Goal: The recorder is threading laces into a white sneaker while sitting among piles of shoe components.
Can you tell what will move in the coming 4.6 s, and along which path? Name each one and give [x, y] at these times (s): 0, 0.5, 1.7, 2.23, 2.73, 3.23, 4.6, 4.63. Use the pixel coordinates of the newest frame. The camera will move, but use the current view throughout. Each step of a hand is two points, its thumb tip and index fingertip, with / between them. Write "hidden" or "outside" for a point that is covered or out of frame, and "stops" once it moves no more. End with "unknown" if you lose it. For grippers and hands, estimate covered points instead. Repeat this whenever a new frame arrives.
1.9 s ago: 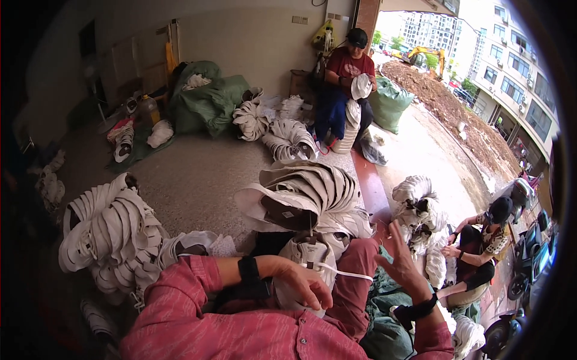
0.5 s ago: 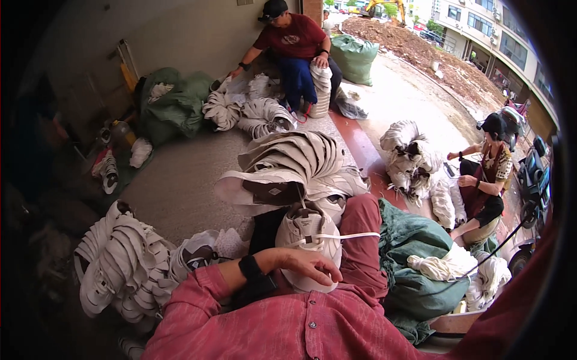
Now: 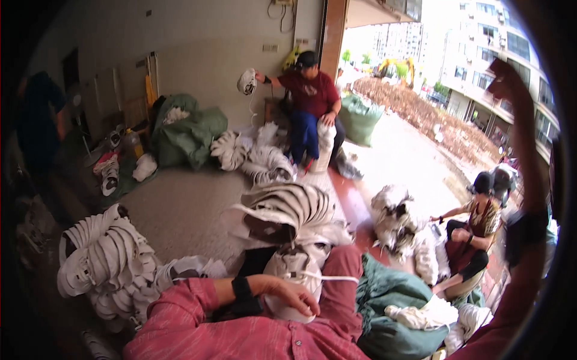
white shoelace: [311, 275] [306, 273] [302, 262] [298, 268] [301, 270] [305, 268] [300, 276] [301, 277]
left hand: [307, 317]/[314, 316] [307, 313]/[315, 314] [299, 270]/[310, 259] [289, 259]/[294, 254] [303, 261]/[305, 258] [294, 268]/[296, 264] [294, 271]/[295, 272] [295, 271]/[295, 272]
right hand: [491, 75]/[487, 62] [333, 263]/[333, 263] [344, 253]/[339, 265] [411, 242]/[404, 242] [346, 276]/[336, 279] [318, 268]/[311, 266] [395, 284]/[390, 282] [396, 284]/[391, 282]

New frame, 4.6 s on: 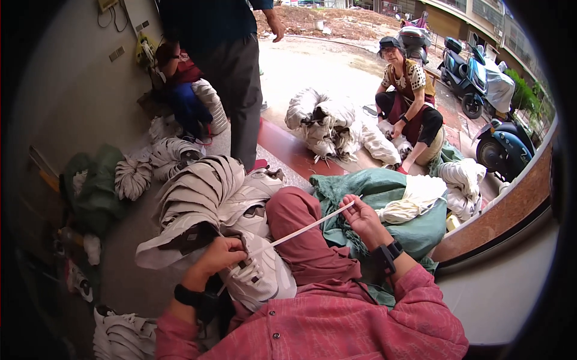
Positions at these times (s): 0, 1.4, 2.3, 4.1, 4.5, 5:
white shoelace: [260, 252] [258, 255] [253, 259] [250, 264] [252, 264] [250, 259]
right hand: [357, 196]/[351, 197] [284, 229]/[282, 231] [265, 249]/[268, 254] [261, 251]/[268, 259] [257, 250]/[252, 240] [258, 250]/[246, 242]

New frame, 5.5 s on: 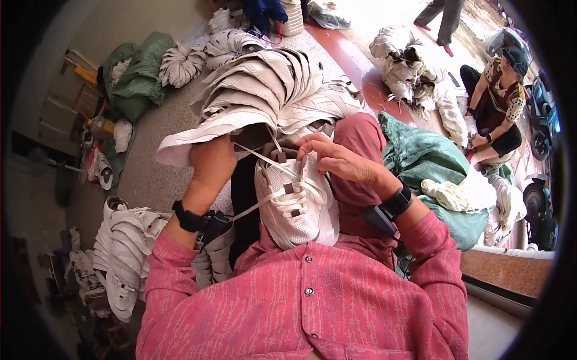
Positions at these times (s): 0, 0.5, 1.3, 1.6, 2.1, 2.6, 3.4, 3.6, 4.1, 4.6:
white shoelace: [296, 178] [302, 195] [296, 189] [303, 185] [299, 184] stops
left hand: [233, 140]/[228, 135] [298, 179]/[299, 172] [297, 181]/[296, 177] [296, 180]/[290, 178] [292, 179]/[288, 173] [294, 181]/[294, 175] [297, 173]/[292, 168] [295, 170]/[291, 164] [300, 163]/[297, 160] [292, 161]/[289, 157]
right hand: [322, 168]/[301, 159] [325, 185]/[322, 175] [306, 178]/[311, 171] [313, 165]/[312, 185] [315, 164]/[313, 178] [320, 170]/[311, 180] [324, 187]/[324, 168] [318, 185]/[318, 171] [329, 179]/[311, 149] [338, 171]/[312, 155]

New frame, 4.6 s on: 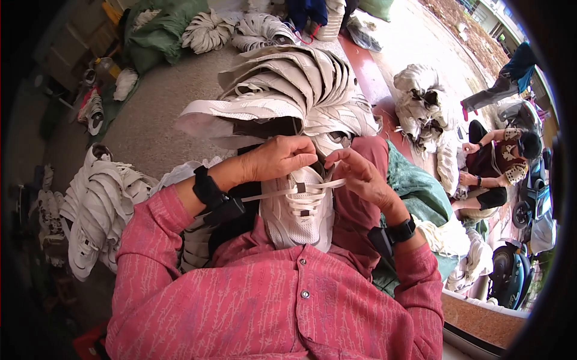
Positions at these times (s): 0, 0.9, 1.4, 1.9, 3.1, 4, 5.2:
white shoelace: [305, 188] [292, 189] [295, 189] [299, 185] [289, 186] [298, 187] [301, 180]
left hand: [311, 163]/[308, 158] [226, 194]/[230, 192] [155, 155]/[157, 143] [100, 157]/[108, 135] [283, 187]/[279, 182] [284, 195]/[283, 185] [278, 207]/[275, 200]
right hand: [348, 186]/[330, 163] [312, 167]/[314, 170] [343, 145]/[335, 149] [430, 144]/[423, 137] [289, 190]/[292, 196] [312, 163]/[306, 159] [363, 173]/[358, 156]

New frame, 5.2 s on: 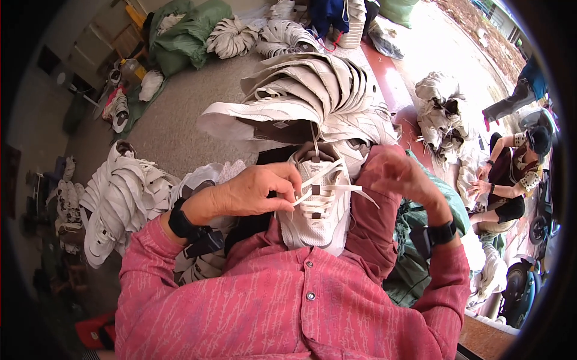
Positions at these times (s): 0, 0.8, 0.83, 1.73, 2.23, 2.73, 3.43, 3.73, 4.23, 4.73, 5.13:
white shoelace: [316, 185] [320, 181] [322, 180] [314, 196] [318, 182] [322, 177] [325, 184] [322, 183] [334, 181] [325, 182] [323, 181]
left hand: [291, 210]/[290, 204] [297, 162]/[303, 156] [303, 160]/[309, 155] [321, 188]/[327, 176] [322, 174]/[329, 175] [317, 176]/[329, 175] [278, 163]/[284, 156] [278, 187]/[299, 161] [325, 190]/[323, 182] [287, 165]/[271, 172] [246, 165]/[245, 176]
right hand: [378, 181]/[374, 163] [362, 181]/[359, 166] [360, 181]/[356, 165] [313, 155]/[309, 141] [351, 173]/[346, 180] [348, 163]/[341, 166] [369, 153]/[366, 159] [369, 156]/[367, 161] [363, 149]/[358, 154] [377, 153]/[372, 160] [385, 156]/[378, 156]

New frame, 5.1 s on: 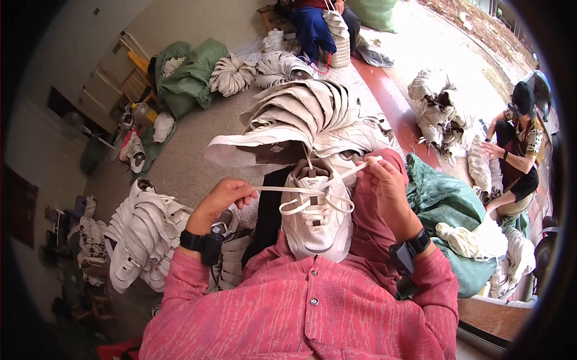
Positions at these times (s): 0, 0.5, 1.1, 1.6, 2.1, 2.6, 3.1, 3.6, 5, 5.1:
left hand: [251, 188]/[252, 198] [244, 169]/[251, 168] [248, 150]/[253, 150] [249, 164]/[253, 161] [289, 220]/[288, 206] [309, 207]/[305, 198] [298, 207]/[293, 198] [320, 199]/[320, 192] [256, 187]/[258, 191] [255, 186]/[256, 190]
right hand: [373, 159]/[367, 161] [390, 156]/[385, 155] [389, 153]/[386, 152] [370, 162]/[370, 153] [345, 212]/[346, 202] [349, 216]/[351, 222] [360, 195]/[351, 192] [340, 197]/[341, 202] [366, 161]/[356, 164] [369, 161]/[360, 164]

